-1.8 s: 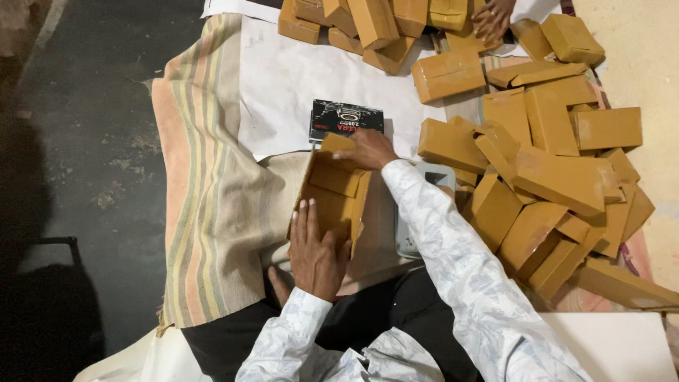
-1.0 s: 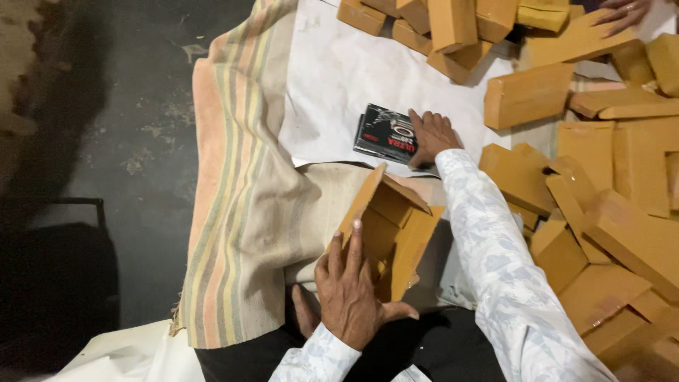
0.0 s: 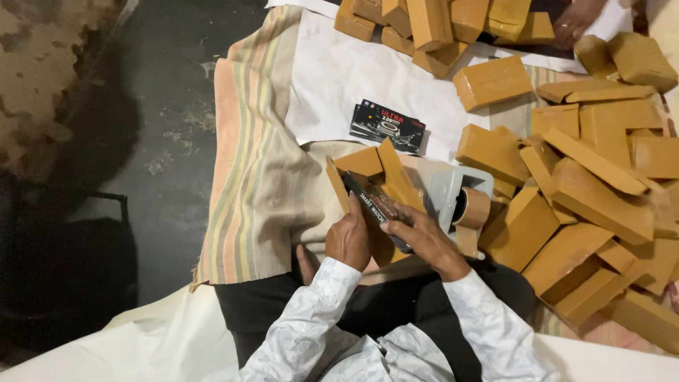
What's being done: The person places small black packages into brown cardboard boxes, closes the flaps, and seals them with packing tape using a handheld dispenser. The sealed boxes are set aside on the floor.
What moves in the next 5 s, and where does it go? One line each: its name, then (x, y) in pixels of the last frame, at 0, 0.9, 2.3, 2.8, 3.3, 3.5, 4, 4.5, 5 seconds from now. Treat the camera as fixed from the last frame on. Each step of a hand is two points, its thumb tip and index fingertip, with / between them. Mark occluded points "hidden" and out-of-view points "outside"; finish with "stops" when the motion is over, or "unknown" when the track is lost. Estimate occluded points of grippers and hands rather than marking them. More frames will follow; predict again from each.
brown cardboard box: (376, 196) (389, 192) (383, 185) (388, 192) (386, 188) (387, 187) (387, 187) (386, 197) (387, 199)
black smartwatch package: (377, 210) (390, 204) (380, 190) (379, 192) (378, 193) (376, 191) (378, 190) (377, 200) (377, 204)
left hand: (362, 227)/(348, 190) (350, 163)/(346, 164) (336, 191)/(330, 190) (336, 192)/(331, 192) (337, 192)/(330, 198) (336, 189)/(330, 194) stops
right hand: (386, 225)/(393, 207) (384, 245)/(405, 194) (394, 196)/(396, 171) (391, 214)/(392, 171) (393, 184)/(392, 172) (388, 187)/(391, 173) (379, 211)/(366, 172) (368, 181)/(372, 181) (364, 178)/(369, 185)

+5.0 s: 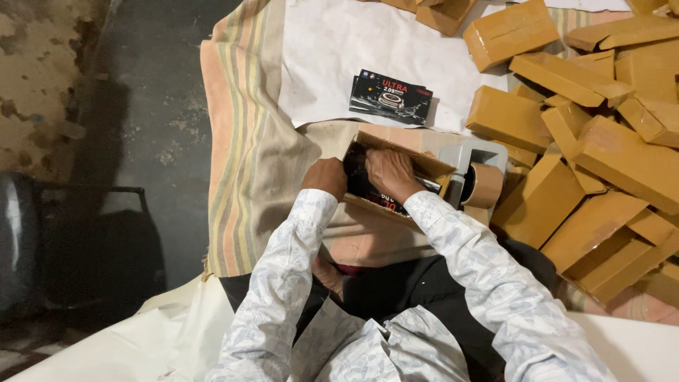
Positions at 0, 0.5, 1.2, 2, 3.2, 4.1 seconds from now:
brown cardboard box: (395, 178) (396, 180) (384, 181) (384, 182) (388, 182) (380, 187)
left hand: (341, 174)/(338, 176) (341, 176)/(338, 178) (332, 179)/(327, 181) (370, 204)/(357, 184) (372, 203)/(355, 150) (404, 205)/(398, 168)
right hand: (368, 158)/(375, 164) (388, 203)/(384, 166) (415, 194)/(429, 165) (409, 188)/(434, 149) (399, 181)/(420, 177) (405, 214)/(414, 185)

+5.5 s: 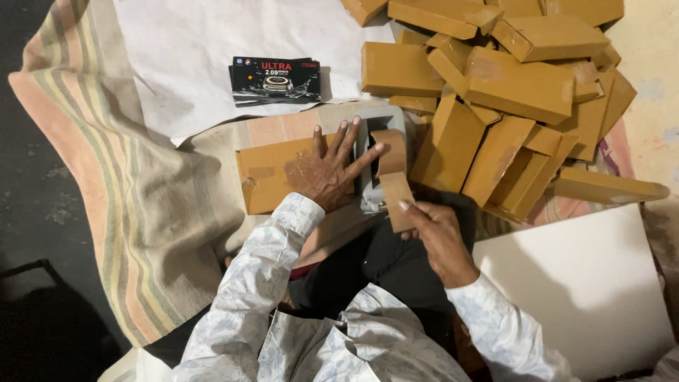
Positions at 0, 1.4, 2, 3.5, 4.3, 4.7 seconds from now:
brown cardboard box: (292, 173) (287, 170) (299, 160) (285, 164) stops
strip of brown packing tape: (398, 203) (388, 207) (380, 218) hidden (288, 164) (293, 163)
left hand: (347, 193)/(382, 146) (346, 185)/(376, 139) (350, 194)/(323, 122) (299, 200)/(272, 153) (300, 202)/(283, 156) (301, 207)/(283, 157)
right hand: (404, 205)/(394, 213) (389, 209)/(377, 203) (380, 219)/(378, 219) (266, 178)/(270, 134) (279, 209)/(293, 154) (315, 164)/(317, 128)

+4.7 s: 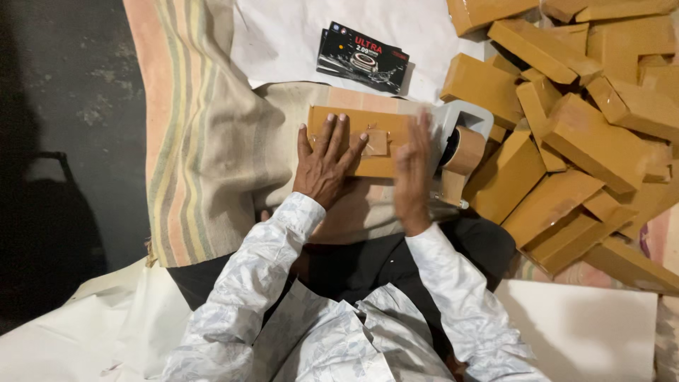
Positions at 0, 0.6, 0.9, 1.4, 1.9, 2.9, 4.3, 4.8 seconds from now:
brown cardboard box: (361, 143) (363, 143) (361, 145) (360, 147) (364, 143) (375, 144) (384, 146) (375, 145)
left hand: (359, 186)/(364, 134) (354, 184)/(363, 135) (353, 185)/(355, 132) (354, 188)/(358, 128) (360, 175)/(363, 137) (360, 111)/(336, 95) (367, 141)/(342, 102) (348, 134)/(327, 101)
right hand: (406, 149)/(410, 118) (424, 144)/(415, 112) (353, 146)/(365, 108) (391, 136)/(409, 102) (370, 157)/(387, 129) (391, 133)/(394, 135) (395, 146)/(422, 133) (350, 107)/(370, 78)

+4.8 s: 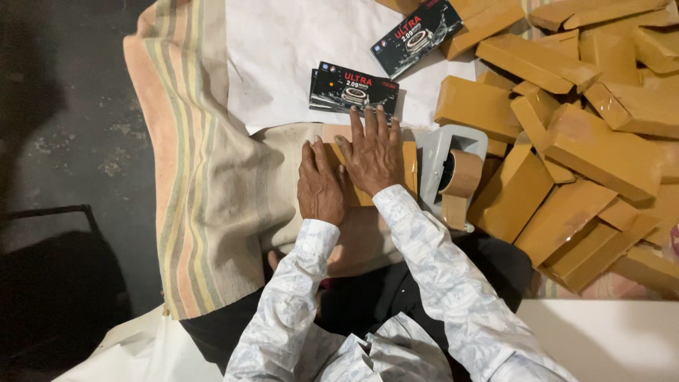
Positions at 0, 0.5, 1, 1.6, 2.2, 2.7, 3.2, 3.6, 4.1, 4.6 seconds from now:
brown cardboard box: (368, 174) (367, 169) (360, 166) (342, 175) (367, 175) (365, 191) (357, 173) (366, 175) (350, 167) (342, 161)
left hand: (341, 166)/(316, 137) (323, 158)/(306, 137) (320, 153)/(305, 136) (318, 146)/(289, 148) (309, 162)/(308, 157) (313, 168)/(318, 156) (320, 160)/(303, 139) (316, 151)/(314, 137) (306, 141)/(301, 132) (310, 143)/(285, 151)
right hand: (340, 140)/(357, 109) (320, 142)/(336, 111) (374, 134)/(396, 110) (333, 130)/(360, 136) (316, 157)/(331, 155) (356, 193)/(371, 189) (378, 159)/(389, 138) (323, 144)/(331, 144) (380, 138)/(389, 127) (376, 153)/(404, 143)

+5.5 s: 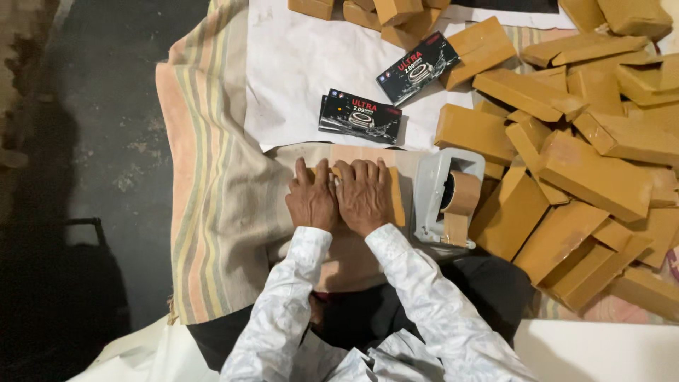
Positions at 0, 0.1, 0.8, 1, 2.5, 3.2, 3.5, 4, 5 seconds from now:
brown cardboard box: (352, 195) (345, 195) (346, 193) (345, 195) (483, 3) hidden hidden hidden hidden
black smartwatch package: (418, 69) (418, 69) (418, 69) (418, 69) (418, 69) (418, 75) (419, 54) (365, 125) (365, 125)
brown cardboard box: (478, 51) (478, 51) (478, 51) (478, 51) (478, 51) (478, 51) (478, 51) (478, 51) (346, 129)
left hand: (332, 174)/(324, 160) (328, 175)/(319, 171) (337, 169)/(309, 151) (332, 168)/(290, 156) (331, 204)/(325, 205) (329, 203)/(321, 203) stops
right hand: (338, 178)/(342, 161) (341, 174)/(351, 171) (348, 170)/(358, 158) (355, 167)/(367, 153) (503, 29)/(491, 37) (424, 84)/(431, 77) (433, 60)/(434, 52) (399, 93)/(395, 87) (377, 174)/(333, 119)

